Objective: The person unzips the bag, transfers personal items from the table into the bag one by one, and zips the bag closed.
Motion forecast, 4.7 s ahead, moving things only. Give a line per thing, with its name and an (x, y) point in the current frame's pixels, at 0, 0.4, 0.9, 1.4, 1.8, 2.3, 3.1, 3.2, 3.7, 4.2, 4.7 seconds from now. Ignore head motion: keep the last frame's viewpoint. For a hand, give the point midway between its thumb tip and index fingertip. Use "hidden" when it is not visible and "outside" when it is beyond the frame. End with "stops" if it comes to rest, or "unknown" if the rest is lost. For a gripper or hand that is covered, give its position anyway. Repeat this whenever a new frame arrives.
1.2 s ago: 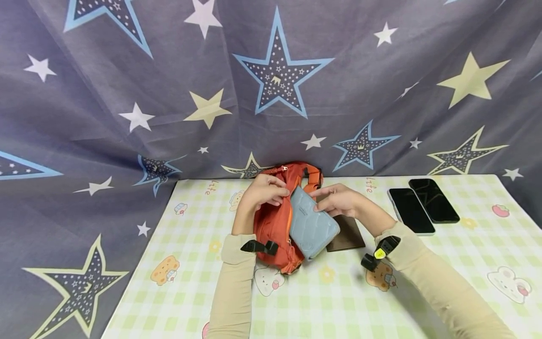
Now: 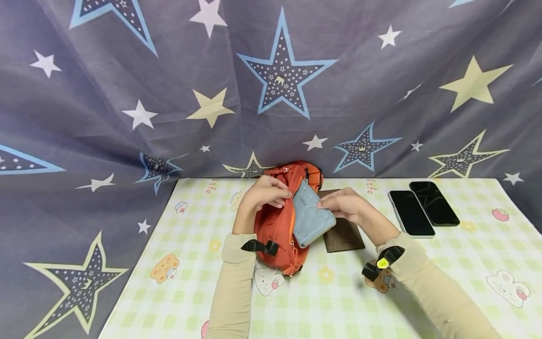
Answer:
light blue wallet: (309, 216) (306, 219) (307, 210) (307, 206) (304, 204) (305, 204) (302, 203) (301, 205) (299, 204) (300, 205) (295, 203)
left hand: (283, 193) (281, 191) (279, 202) (282, 205) (283, 203) (281, 201) (282, 199) (282, 198) (284, 196) (284, 194) (278, 197)
right hand: (309, 205) (305, 212) (309, 210) (307, 203) (301, 203) (303, 202) (298, 202) (296, 205) (292, 210) stops

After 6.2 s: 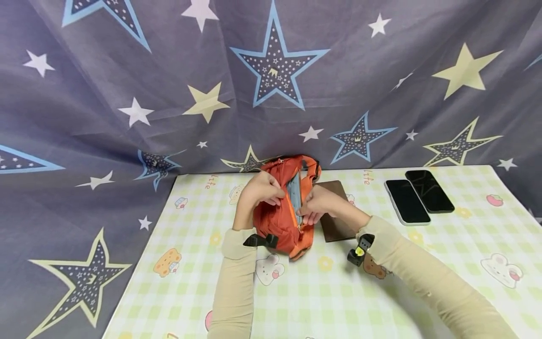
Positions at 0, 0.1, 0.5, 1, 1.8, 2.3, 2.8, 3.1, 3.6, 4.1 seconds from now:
brown leather wallet: (336, 223) (336, 223) (336, 223) (336, 223) (336, 223) (336, 223) (336, 223) (336, 223) (331, 215) (330, 214)
right hand: (293, 215) (292, 216) (289, 208) (290, 206) (303, 193) (335, 182) (340, 190) (338, 193) (332, 198) (333, 200)

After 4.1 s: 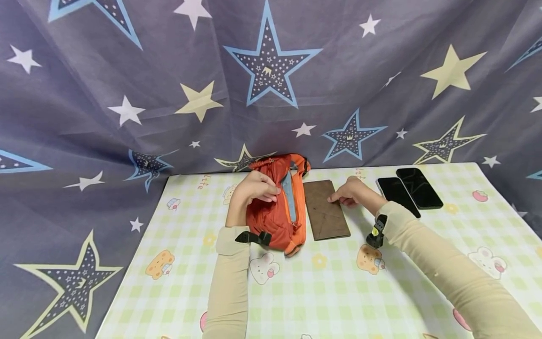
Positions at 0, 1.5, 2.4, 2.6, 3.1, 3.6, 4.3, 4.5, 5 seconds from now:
brown leather wallet: (326, 210) (325, 212) (325, 210) (325, 209) (326, 207) (325, 204) (322, 198) (320, 197) (319, 201)
right hand: (326, 198) (327, 200) (328, 199) (328, 198) (329, 197) (328, 195) (328, 187) stops

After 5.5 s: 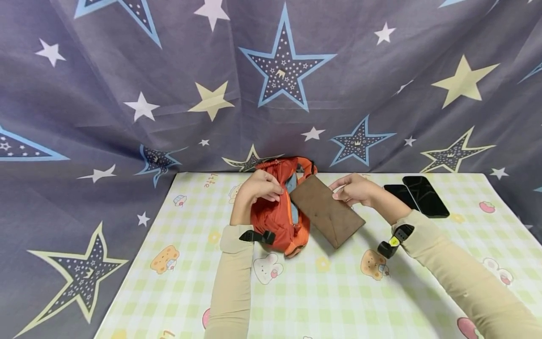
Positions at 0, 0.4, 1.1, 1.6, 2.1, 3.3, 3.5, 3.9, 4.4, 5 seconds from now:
brown leather wallet: (327, 211) (324, 215) (322, 216) (313, 214) (307, 208) (306, 207) (305, 207) (304, 206) stops
right hand: (322, 193) (317, 196) (315, 198) (308, 196) (305, 195) (306, 199) (304, 196) stops

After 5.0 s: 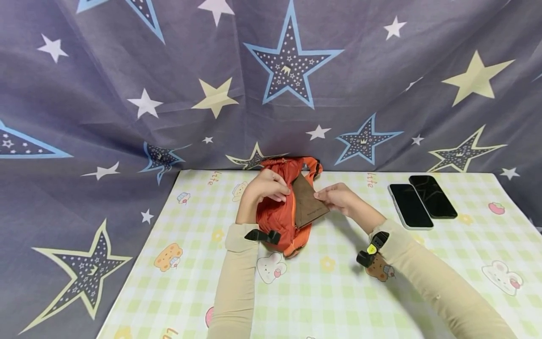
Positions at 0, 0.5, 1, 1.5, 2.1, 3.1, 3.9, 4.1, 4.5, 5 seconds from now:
brown leather wallet: (307, 202) (307, 199) (306, 197) (303, 198) (305, 198) (299, 197) (302, 197) (303, 197) (330, 193) (330, 193)
left hand: (283, 192) (284, 192) (285, 192) (286, 191) (286, 190) (285, 189) (285, 188) (285, 190) (285, 191) (286, 170)
right hand: (306, 196) (304, 192) (303, 190) (300, 195) (296, 197) (290, 198) (288, 203) (288, 205) (291, 209) (296, 221)

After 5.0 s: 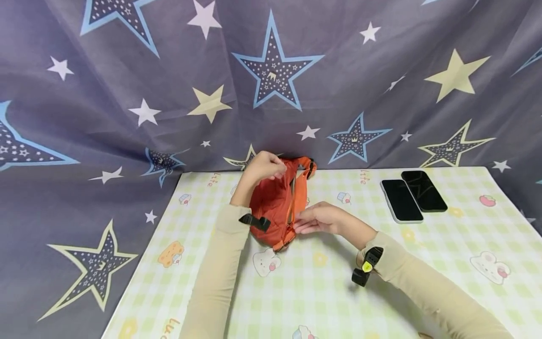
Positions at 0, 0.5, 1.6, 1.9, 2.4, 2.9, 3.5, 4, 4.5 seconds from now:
orange waist bag: (279, 203) (280, 203) (283, 208) (288, 200) (303, 187) (299, 191) (302, 190) (305, 182) (305, 183)
left hand: (278, 170) (277, 172) (275, 173) (268, 160) (263, 174) (250, 168) (255, 168) (256, 171) (254, 173)
right hand: (288, 217) (280, 229) (289, 239) (309, 224) (337, 185) (335, 193) (342, 184) (346, 169) (339, 170)

